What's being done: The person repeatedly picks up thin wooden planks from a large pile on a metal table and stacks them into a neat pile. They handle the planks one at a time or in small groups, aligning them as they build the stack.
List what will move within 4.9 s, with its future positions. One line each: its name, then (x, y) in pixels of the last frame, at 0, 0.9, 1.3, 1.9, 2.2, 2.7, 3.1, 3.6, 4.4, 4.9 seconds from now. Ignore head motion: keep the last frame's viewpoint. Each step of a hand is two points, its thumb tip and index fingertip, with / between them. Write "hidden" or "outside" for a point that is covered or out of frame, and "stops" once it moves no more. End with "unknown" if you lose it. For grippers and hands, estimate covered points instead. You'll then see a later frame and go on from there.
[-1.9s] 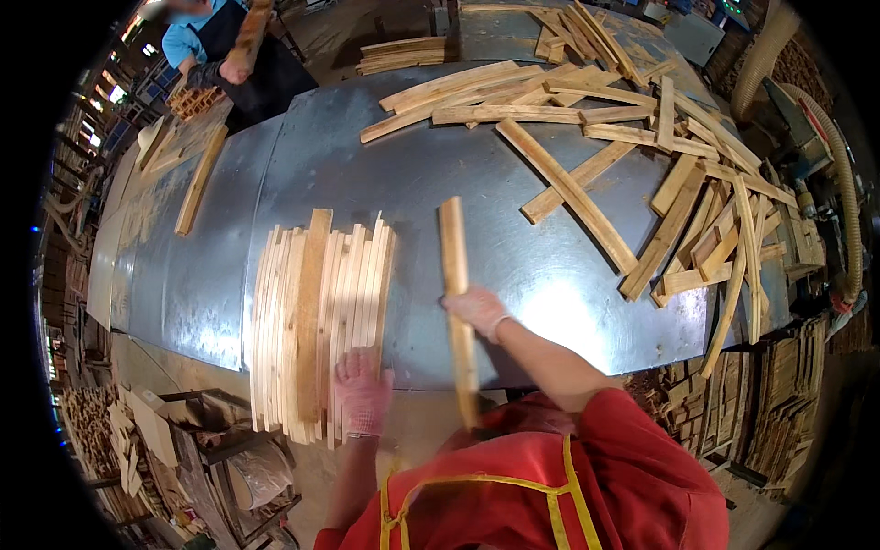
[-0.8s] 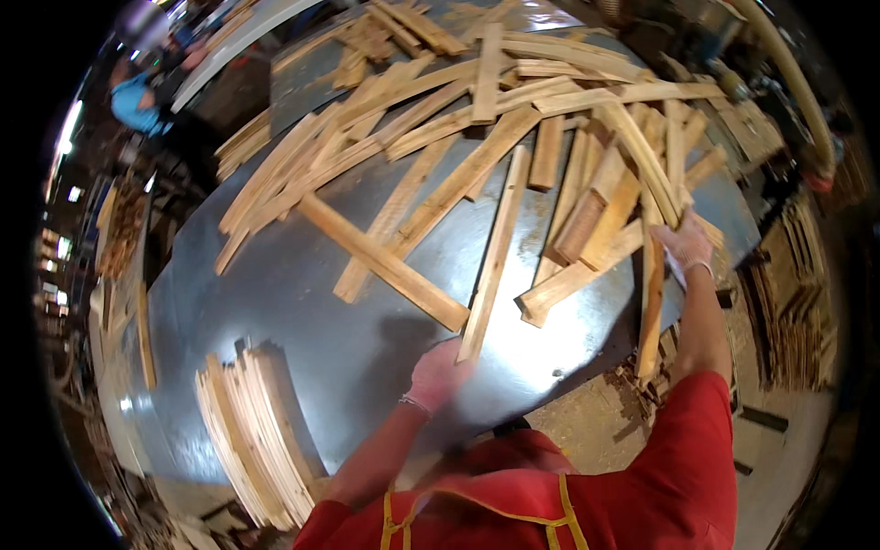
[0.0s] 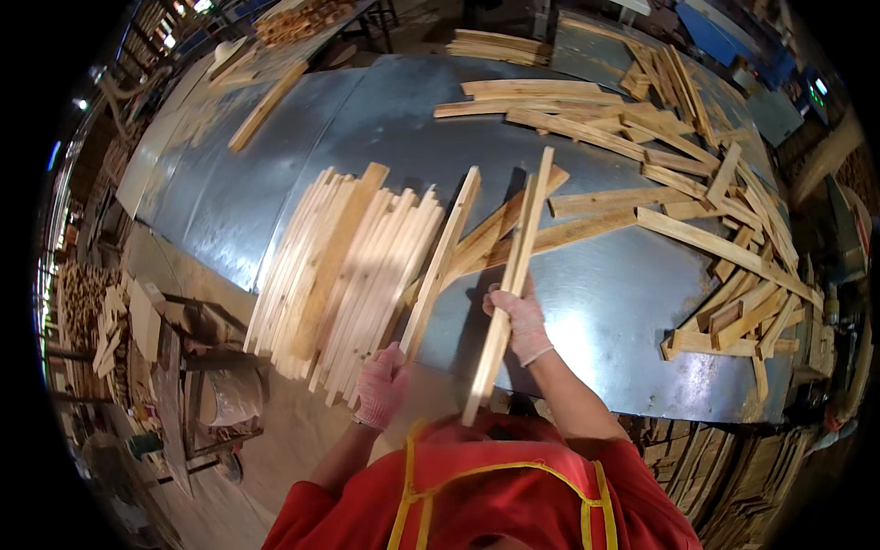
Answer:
wooden plank: (488, 231) (477, 222) (447, 293) hidden hidden hidden hidden hidden hidden hidden
wooden plank: (440, 261) (397, 299) (397, 299) hidden hidden hidden hidden hidden hidden hidden
small bunch of wooden planks: (512, 282) (562, 285) (478, 283) (426, 289) hidden hidden hidden hidden hidden hidden
wooden plank: (619, 201) (619, 201) (619, 201) (642, 251) (598, 274) (560, 246) (513, 296) (433, 287) hidden hidden
wooden plank: (550, 238) (528, 224) (460, 284) hidden hidden hidden hidden hidden hidden hidden
wooden plank: (715, 245) (715, 245) (715, 245) (715, 245) (715, 245) (746, 312) (534, 300) (444, 294) hidden hidden
brown wooden plank: hidden hidden hidden (752, 314) (752, 314) (752, 314) (752, 314) (752, 314) (694, 316) (568, 304)
wooden plank: hidden hidden hidden hidden hidden hidden hidden hidden (671, 293) (641, 300)
left hand: (406, 369)/(405, 356) (475, 297)/(457, 249) (439, 372)/(418, 342) (437, 358)/(425, 320) (528, 352)/(520, 307) (541, 336)/(533, 294) (491, 395)/(478, 360) (429, 373)/(420, 336) (615, 360)/(611, 328) (535, 339)/(529, 328)
right hand: (495, 297)/(514, 265) (548, 292)/(553, 284) (455, 326)/(471, 314) (635, 277)/(650, 265) (650, 308)/(668, 288) (690, 326)/(688, 326) (510, 324)/(520, 332) (575, 297)/(586, 290) (681, 341)/(675, 333) (652, 281)/(682, 272)

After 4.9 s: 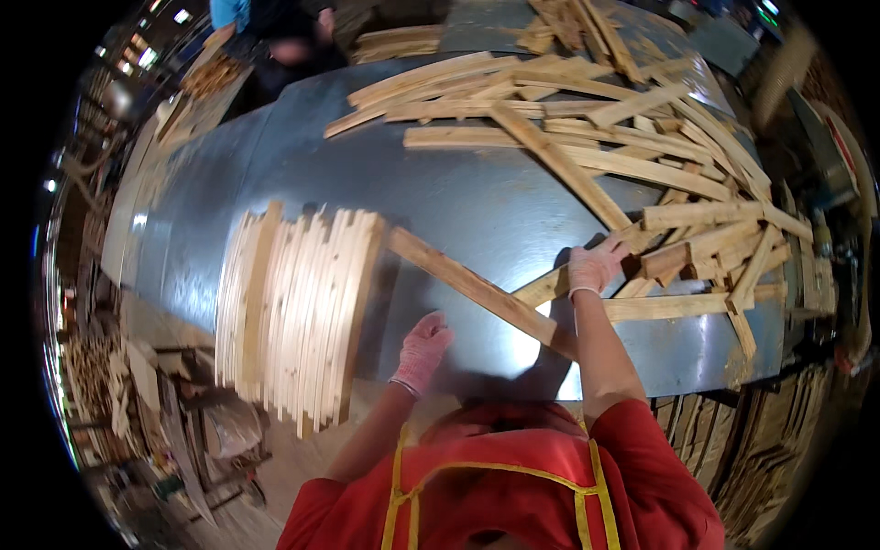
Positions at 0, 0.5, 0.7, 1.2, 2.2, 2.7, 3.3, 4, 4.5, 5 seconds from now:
brown wooden plank: (481, 291) (427, 298) (428, 285) (348, 303) (310, 334) stops
wooden plank: (571, 272) (462, 313) (459, 307) (437, 313) (382, 286) (380, 295) hidden hidden hidden hidden
wooden plank: (701, 214) (701, 214) (701, 214) (519, 235) (535, 273) (535, 273) (526, 290) (432, 278) (392, 290) hidden
wooden plank: (561, 165) (561, 165) (561, 165) (561, 165) (561, 165) (410, 225) (388, 285) hidden hidden hidden
wooden plank: (646, 168) (646, 168) (646, 168) (646, 168) (646, 168) (646, 168) (646, 168) (410, 254) (389, 266) (389, 266)
pair of wooden planks: hidden hidden hidden hidden hidden hidden (493, 209) (493, 209) (515, 183) (473, 272)
left hand: (448, 333)/(445, 322) (442, 341)/(445, 331) (437, 319)/(441, 308) (347, 331)/(334, 306) (391, 370)/(358, 338) (373, 372)/(364, 345) (388, 359)/(373, 327) (386, 359)/(371, 330) (392, 365)/(384, 329) (390, 359)/(381, 325)
right hand: (579, 249)/(617, 231) (467, 337)/(489, 300) (460, 318)/(456, 295) (544, 241)/(537, 209) (392, 344)/(393, 313) (469, 295)/(471, 262) (534, 311)/(540, 286) (416, 312)/(436, 274) (531, 218)/(535, 171) (488, 276)/(502, 243)

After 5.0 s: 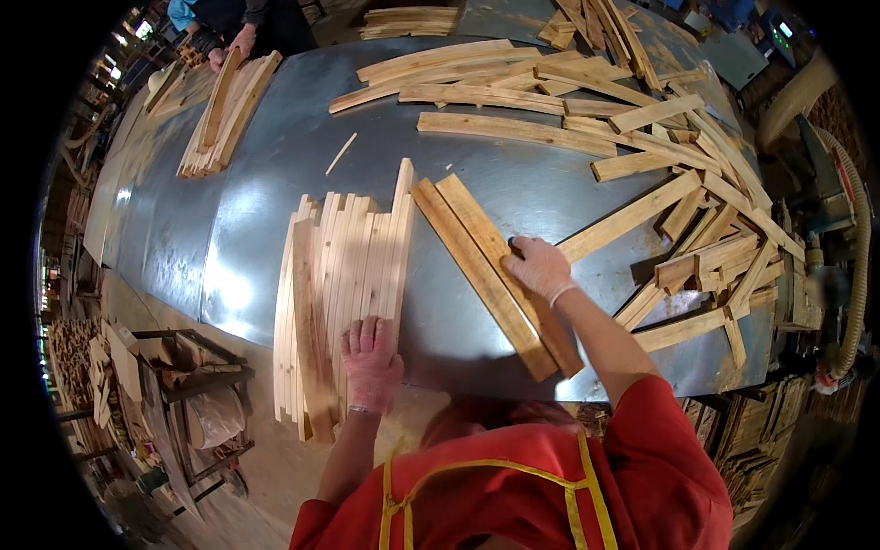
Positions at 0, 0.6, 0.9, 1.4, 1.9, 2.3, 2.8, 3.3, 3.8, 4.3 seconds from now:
pair of wooden planks: (498, 275) (443, 314) (423, 294) (417, 296) (417, 296) hidden hidden hidden hidden hidden
wooden plank: hidden (698, 211) (698, 211) (698, 211) (506, 253) (422, 301) (422, 301) hidden hidden hidden
wooden plank: (626, 220) (626, 220) (626, 220) (626, 220) (626, 220) (626, 220) (626, 220) (586, 287) (442, 322) hidden
wooden plank: hidden hidden hidden (710, 208) (710, 208) (710, 208) (609, 265) (588, 297) (450, 300) hidden
wooden plank: hidden hidden hidden hidden (763, 230) (763, 230) (763, 230) (763, 230) (763, 230) (519, 272)
left hand: (391, 358)/(382, 322) (400, 353)/(384, 322) (423, 372)/(401, 332) (396, 372)/(391, 337) (409, 368)/(403, 335) (423, 367)/(408, 331) (437, 362)/(435, 326) (481, 342)/(475, 324) (449, 393)/(434, 356) (464, 374)/(447, 335)
right hand: (497, 273)/(511, 239) (428, 328)/(447, 290) (437, 329)/(429, 307) (539, 264)/(528, 241) (530, 301)/(536, 268) (460, 348)/(460, 333) (582, 303)/(606, 272) (560, 362)/(572, 316) (453, 377)/(443, 357) (490, 319)/(499, 303)

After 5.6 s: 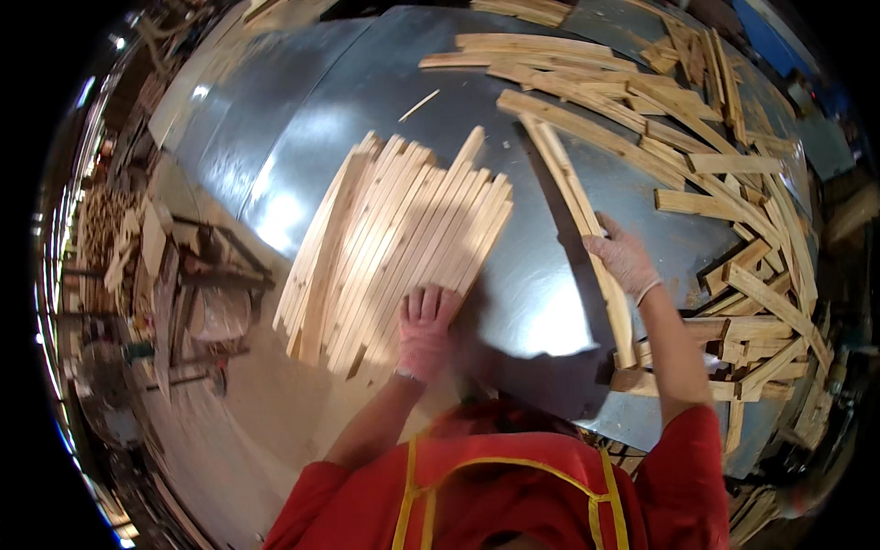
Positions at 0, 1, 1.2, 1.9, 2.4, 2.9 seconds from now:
bundle of wooden planks: (584, 234) (436, 323) (435, 303) (346, 434) (346, 396) (290, 287)
stack of aligned wooden planks: (392, 250) (392, 250) (392, 250) (392, 250) (392, 250) (357, 246)
left hand: (453, 325)/(453, 292) (452, 341)/(443, 328) (492, 292)/(458, 270) (472, 267)/(450, 209) (414, 318)/(416, 288) (321, 292)/(302, 274)
right hand: (584, 240)/(593, 218) (526, 282)/(557, 262) (523, 279)/(548, 259) (539, 262)/(561, 213) (498, 345)/(522, 313) (415, 297)/(459, 276)

